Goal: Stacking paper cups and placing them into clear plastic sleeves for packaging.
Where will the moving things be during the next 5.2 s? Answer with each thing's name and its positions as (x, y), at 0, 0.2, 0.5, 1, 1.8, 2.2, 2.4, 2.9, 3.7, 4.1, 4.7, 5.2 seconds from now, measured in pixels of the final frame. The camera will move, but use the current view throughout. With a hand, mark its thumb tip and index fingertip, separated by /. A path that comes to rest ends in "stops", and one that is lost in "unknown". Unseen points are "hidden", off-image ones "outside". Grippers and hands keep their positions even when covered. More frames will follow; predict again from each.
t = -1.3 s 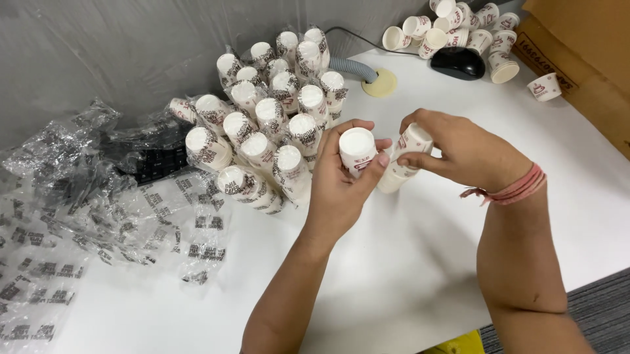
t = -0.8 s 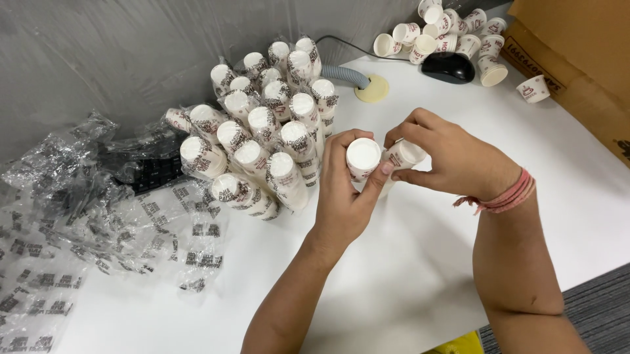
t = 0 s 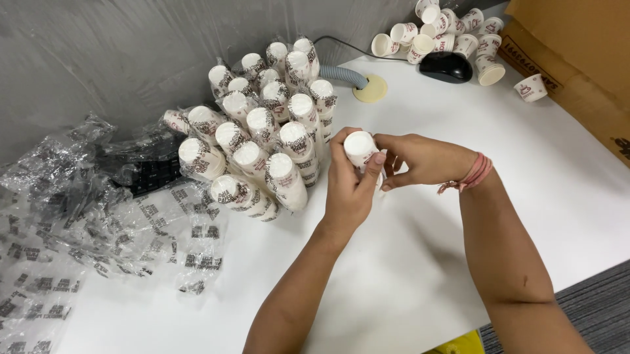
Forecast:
tall stack of paper cups: (376, 177) (376, 177) (377, 178) (387, 169) (402, 174) (393, 181) (393, 176) (394, 195) (398, 195) (387, 200) stops
short stack of paper cups: (361, 151) (371, 162) (374, 168) hidden hidden hidden hidden hidden hidden hidden hidden hidden
nested paper cups with red print: hidden hidden hidden hidden hidden (465, 34) (488, 29) (435, 219) (315, 172) (370, 166) (352, 162) (375, 169)
left hand: (381, 155)/(363, 133) (391, 166)/(366, 139) (395, 177)/(368, 147) (400, 180)/(378, 150) (406, 199)/(388, 163) (407, 208)/(385, 160) (393, 205)/(374, 154) (408, 237)/(401, 216) (316, 211)/(310, 202) (347, 191)/(357, 175) (335, 187)/(345, 173) (357, 186)/(364, 175)
right hand: (383, 190)/(362, 153) (383, 194)/(364, 168) (385, 192)/(367, 170) (396, 176)/(373, 151) (438, 59)/(437, 46) (472, 41)/(472, 29) (523, 20)/(526, 11) (456, 191)/(447, 185) (416, 189)/(404, 157) (402, 202)/(395, 143) (439, 187)/(420, 159) (408, 201)/(397, 168)

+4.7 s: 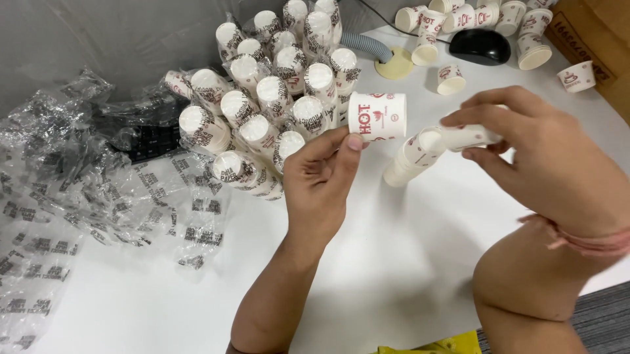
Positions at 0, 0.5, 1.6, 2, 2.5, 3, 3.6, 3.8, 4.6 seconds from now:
tall stack of paper cups: (413, 157) (408, 165) (400, 165) (404, 151) (356, 175) (357, 187) stops
nested paper cups with red print: (377, 117) (401, 127) (412, 148) hidden hidden hidden hidden hidden hidden
clear printed plastic sleeve: hidden hidden hidden (25, 265) (90, 205) outside (334, 284) (427, 252) (380, 253)
left hand: (357, 142)/(367, 130) (380, 143)/(388, 133) (390, 157)/(380, 118) (261, 165)/(256, 132) (131, 191)/(91, 191) outside outside (245, 213)/(291, 120) (361, 162)/(357, 158)
right hand: (466, 153)/(450, 120) (430, 166)/(422, 130) (414, 162)/(403, 139) (404, 150)/(409, 126) (363, 185)/(359, 158) (374, 207)/(355, 152) (401, 204)/(399, 163) (415, 167)/(418, 113) (420, 148)/(404, 136)

